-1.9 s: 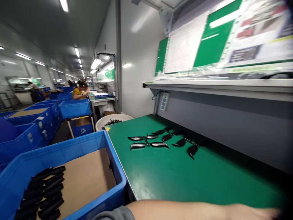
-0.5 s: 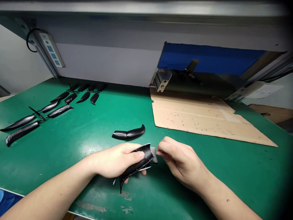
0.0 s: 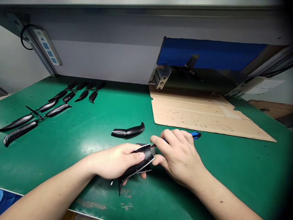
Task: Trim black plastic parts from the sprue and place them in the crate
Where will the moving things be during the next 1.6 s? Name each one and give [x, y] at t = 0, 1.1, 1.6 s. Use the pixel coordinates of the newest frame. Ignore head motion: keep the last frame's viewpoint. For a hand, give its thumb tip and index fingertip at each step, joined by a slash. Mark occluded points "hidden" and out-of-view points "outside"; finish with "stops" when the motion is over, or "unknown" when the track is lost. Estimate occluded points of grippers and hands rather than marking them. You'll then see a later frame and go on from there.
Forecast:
pair of curved black plastic parts: [137, 163] [140, 150] [139, 148]
left hand: [148, 152]/[153, 163] [143, 139]/[146, 134] [143, 139]/[148, 140]
right hand: [154, 161]/[153, 141] [153, 156]/[155, 144] [151, 151]/[160, 148]

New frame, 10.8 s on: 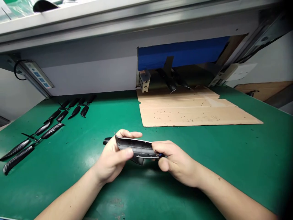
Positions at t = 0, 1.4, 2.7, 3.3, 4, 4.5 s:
blue utility knife: [162, 156] [162, 144] [184, 145] [183, 142] [182, 138] [180, 140]
curved black plastic part: [136, 149] [98, 132] [121, 134] [122, 137] [120, 136] [122, 140]
curved black plastic part: [107, 141] [107, 141] [134, 150] [138, 151] [136, 150] [135, 153]
left hand: [132, 148]/[128, 136] [103, 123]/[104, 120] [132, 155]/[132, 137] [135, 157]/[133, 139] [133, 156]/[131, 137] [135, 158]/[136, 142]
right hand: [163, 164]/[158, 163] [154, 146]/[153, 138] [149, 155]/[154, 153] [163, 164]/[151, 149] [159, 162]/[154, 149] [147, 151]/[155, 154]

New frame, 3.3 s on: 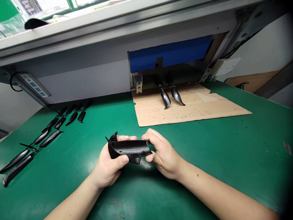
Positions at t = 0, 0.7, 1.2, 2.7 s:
right hand: [151, 158]/[144, 146] [148, 157]/[148, 146] [141, 149]/[150, 151] unknown

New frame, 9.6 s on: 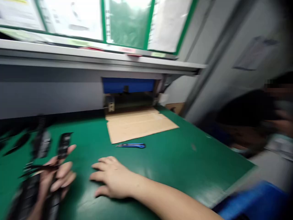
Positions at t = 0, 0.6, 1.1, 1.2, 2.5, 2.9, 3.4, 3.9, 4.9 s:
grey and red sanding pad: hidden [105, 164] [107, 155] [105, 154] [99, 151] [107, 154] [102, 159] [100, 162] [112, 158]
sprue with black plastic parts: [46, 168] [68, 176] [78, 176] [79, 176] [75, 178] [82, 181] [84, 185] [82, 184] outside
curved black plastic part: [64, 145] [82, 154] [92, 160] [92, 162] [92, 167] [95, 164] hidden hidden [101, 190]
left hand: [64, 159]/[76, 147] [75, 163]/[90, 155] [83, 165]/[97, 164] [85, 165]/[92, 182] [88, 169]/[90, 187] [90, 169]/[93, 189] [91, 171]/[103, 168] [89, 170]/[102, 165] [91, 187]/[85, 209]
right hand: [91, 200]/[90, 181] [103, 169]/[99, 159] [105, 155]/[104, 152] [107, 154]/[101, 154] [107, 157]/[97, 158] [104, 156]/[102, 158] [104, 160]/[99, 159] [103, 161]/[98, 163] [96, 202]/[102, 187]

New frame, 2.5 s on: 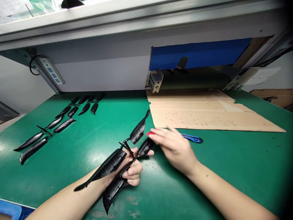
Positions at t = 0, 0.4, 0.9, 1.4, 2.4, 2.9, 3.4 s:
grey and red sanding pad: [152, 134] [160, 140] [155, 143] [154, 146] [166, 146] [166, 146] hidden
sprue with black plastic parts: [130, 151] [134, 155] [134, 158] [133, 157] [144, 192] [148, 205] [142, 144]
curved black plastic part: [145, 147] [145, 145] hidden hidden [153, 172] [162, 171] [158, 146]
left hand: [139, 147]/[146, 166] [140, 148]/[145, 167] [141, 149]/[150, 150] [140, 149]/[150, 148] [148, 168]/[139, 181] [150, 171]/[139, 176] [143, 149]/[137, 154]
right hand: [160, 143]/[149, 141] [156, 140]/[153, 142] [157, 145]/[151, 142] [158, 146]/[151, 146] [145, 178]/[152, 168] [159, 179]/[163, 175] [151, 151]/[152, 135]

